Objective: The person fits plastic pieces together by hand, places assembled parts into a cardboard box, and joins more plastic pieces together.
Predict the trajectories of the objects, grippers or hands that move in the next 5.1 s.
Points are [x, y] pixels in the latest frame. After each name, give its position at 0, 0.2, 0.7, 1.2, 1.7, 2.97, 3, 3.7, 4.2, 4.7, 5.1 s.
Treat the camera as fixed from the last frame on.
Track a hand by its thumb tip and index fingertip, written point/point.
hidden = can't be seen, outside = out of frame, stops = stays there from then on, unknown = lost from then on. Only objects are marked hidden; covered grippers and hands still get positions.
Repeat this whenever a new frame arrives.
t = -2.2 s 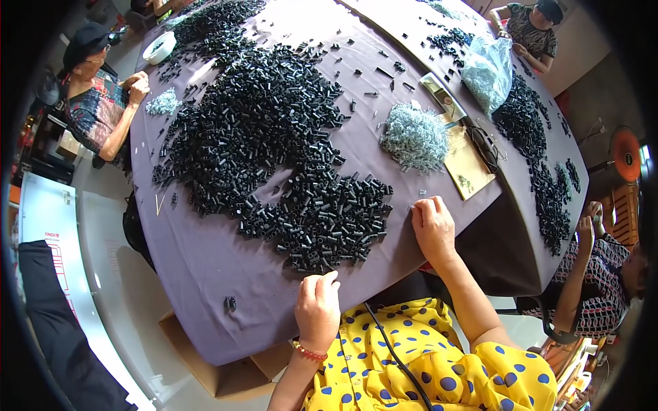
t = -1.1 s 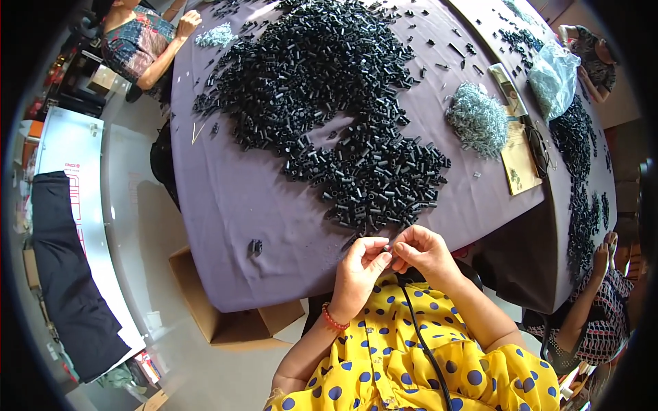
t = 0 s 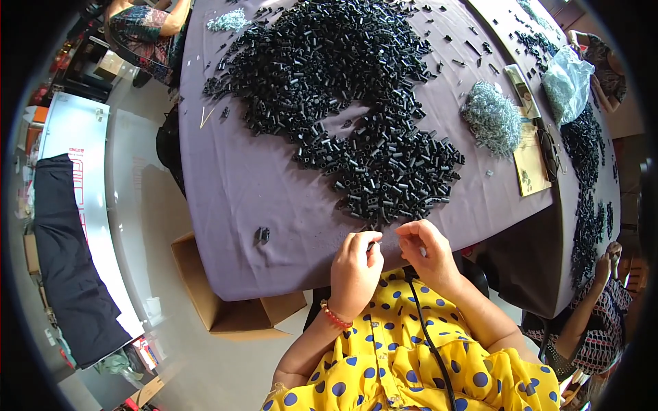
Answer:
black plastic clip half: [371, 246] [370, 245] [373, 249] [379, 244] [382, 245] [363, 247] [363, 246] [379, 236] stops
small metal spring: hidden hidden [382, 242] [386, 241] hidden hidden hidden [385, 228] [389, 230] hidden hidden
left hand: [374, 246]/[375, 234] [372, 247]/[372, 234] [367, 251]/[375, 241] [371, 246]/[377, 235] [377, 248]/[381, 237] [357, 252]/[364, 238] [357, 251]/[364, 237] [371, 240]/[376, 229] [375, 241]/[380, 229] stops
right hand: [404, 242]/[401, 232] [410, 241]/[407, 232] [401, 247]/[399, 240] [395, 249]/[395, 242] [396, 249]/[394, 242] [387, 223]/[374, 211] [386, 222]/[374, 211] [410, 217]/[399, 218] [409, 226]/[400, 223] [399, 235]/[398, 228] [398, 234]/[395, 228]

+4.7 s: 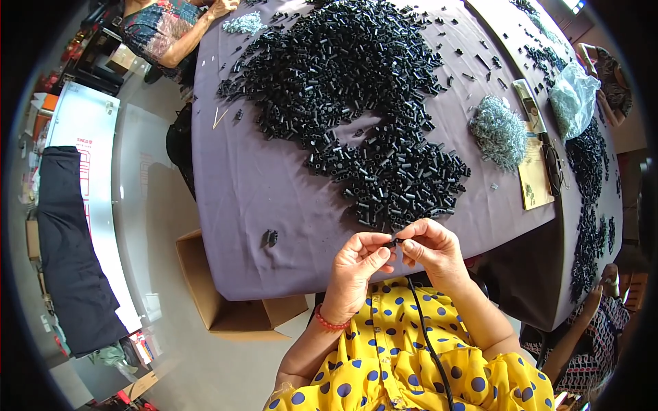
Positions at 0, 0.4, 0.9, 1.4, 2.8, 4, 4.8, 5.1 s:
black plastic clip half: [390, 245] [390, 244] [390, 246] [390, 248] [390, 253] [389, 252] [386, 255] [386, 258]
black plastic clip half: [399, 241] [398, 242] [397, 244] [396, 245] [394, 250] [393, 254] [389, 257] [390, 260]
right hand: [404, 244]/[403, 237] [403, 242]/[400, 236] [401, 243]/[399, 237] [401, 243]/[400, 238] [396, 254]/[393, 242] [388, 263]/[385, 232] [385, 268]/[386, 243] [386, 267]/[387, 249]

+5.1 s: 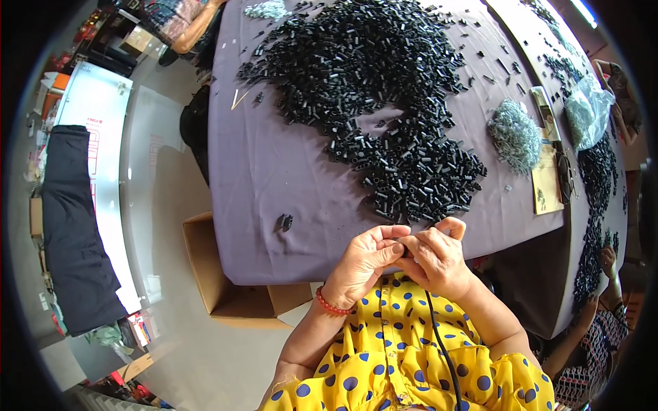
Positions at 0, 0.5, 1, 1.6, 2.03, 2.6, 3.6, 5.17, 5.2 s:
black plastic clip half: [403, 250] [408, 251] [284, 224] [274, 224] stops
black plastic clip half: [406, 252] [412, 253] [286, 224] [275, 225] stops
black plastic clip half: hidden hidden hidden hidden hidden [375, 238] [385, 244] [400, 245] [400, 245]
left hand: [397, 243]/[404, 228] [401, 247]/[407, 233] [297, 223]/[274, 211] [318, 225]/[306, 210] [388, 233]/[385, 228] [378, 241]/[375, 228] [381, 244]/[388, 234] [395, 246]/[399, 237] [395, 246]/[400, 238]
right hand: [402, 259]/[405, 240] [402, 261]/[405, 241] [418, 244]/[410, 230] [423, 250]/[415, 241] [420, 246]/[420, 241] [404, 245]/[409, 245] [412, 239]/[415, 233] [414, 246]/[409, 237] [413, 246]/[409, 238]

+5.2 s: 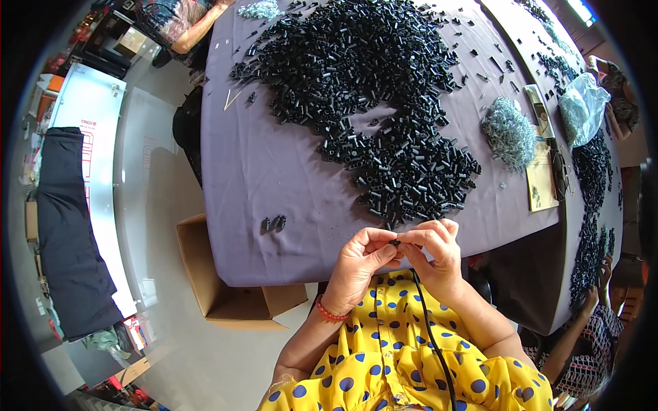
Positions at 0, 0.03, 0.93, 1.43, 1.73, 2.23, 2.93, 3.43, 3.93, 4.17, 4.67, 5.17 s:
black plastic clip half: [394, 244] [394, 244] [394, 241] [389, 241] [380, 241] [370, 238] [379, 239] [390, 242] [396, 244] stops
small metal spring: [399, 241] [399, 241] [398, 239] [392, 239] [383, 238] [373, 236] hidden hidden hidden hidden hidden hidden
left hand: [389, 245]/[393, 236] [389, 245]/[393, 236] [386, 241]/[390, 238] [381, 240]/[387, 237] [373, 238]/[380, 234] [362, 236]/[370, 230] [372, 237]/[379, 233] [379, 240]/[386, 236] [384, 242]/[391, 238] unknown
right hand: [407, 244]/[402, 236] [407, 245]/[402, 236] [506, 194]/[505, 169] [463, 207]/[456, 185] [425, 228]/[419, 212] [410, 228]/[406, 221] [408, 236]/[413, 228] [413, 235]/[409, 227] [412, 233]/[407, 228] [411, 231]/[405, 228] [409, 234]/[404, 232] [408, 235]/[401, 233]

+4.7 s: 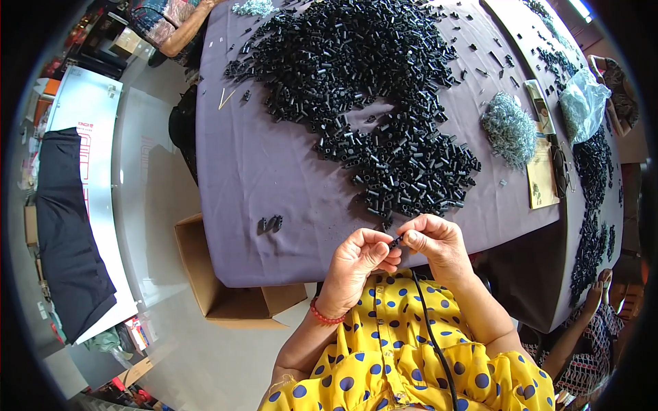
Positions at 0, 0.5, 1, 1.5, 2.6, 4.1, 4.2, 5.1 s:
right hand: [407, 234]/[402, 231] [406, 235]/[399, 233] [405, 236]/[397, 231] [407, 238]/[399, 232] [399, 243]/[398, 236] [393, 251]/[394, 228] stops

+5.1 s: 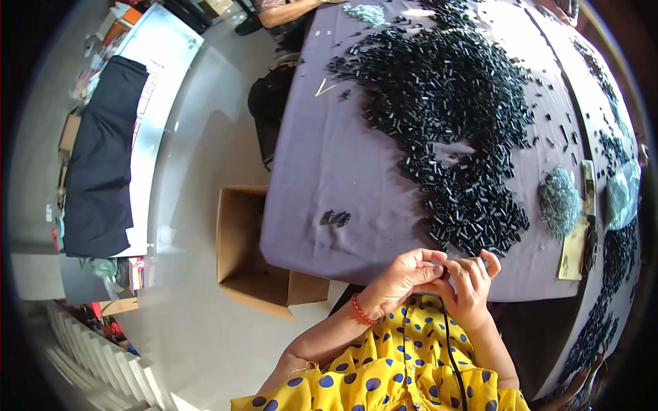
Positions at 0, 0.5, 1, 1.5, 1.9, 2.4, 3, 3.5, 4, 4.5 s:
black plastic clip half: [443, 273] [404, 253] [365, 234] [330, 216] stops
black plastic clip half: [446, 275] [406, 256] [367, 236] [332, 219] stops
left hand: [436, 266]/[442, 257] [362, 222]/[360, 210] [340, 215]/[339, 203] [420, 244]/[421, 236] [436, 257]/[433, 247] unknown
right hand: [441, 278]/[446, 263] [439, 275]/[439, 257] [449, 275]/[448, 266] [451, 277]/[451, 267] [451, 282]/[453, 270] [465, 264]/[488, 242] [462, 229]/[468, 212] [470, 233]/[475, 213] [543, 246]/[546, 250] [537, 244]/[539, 253]

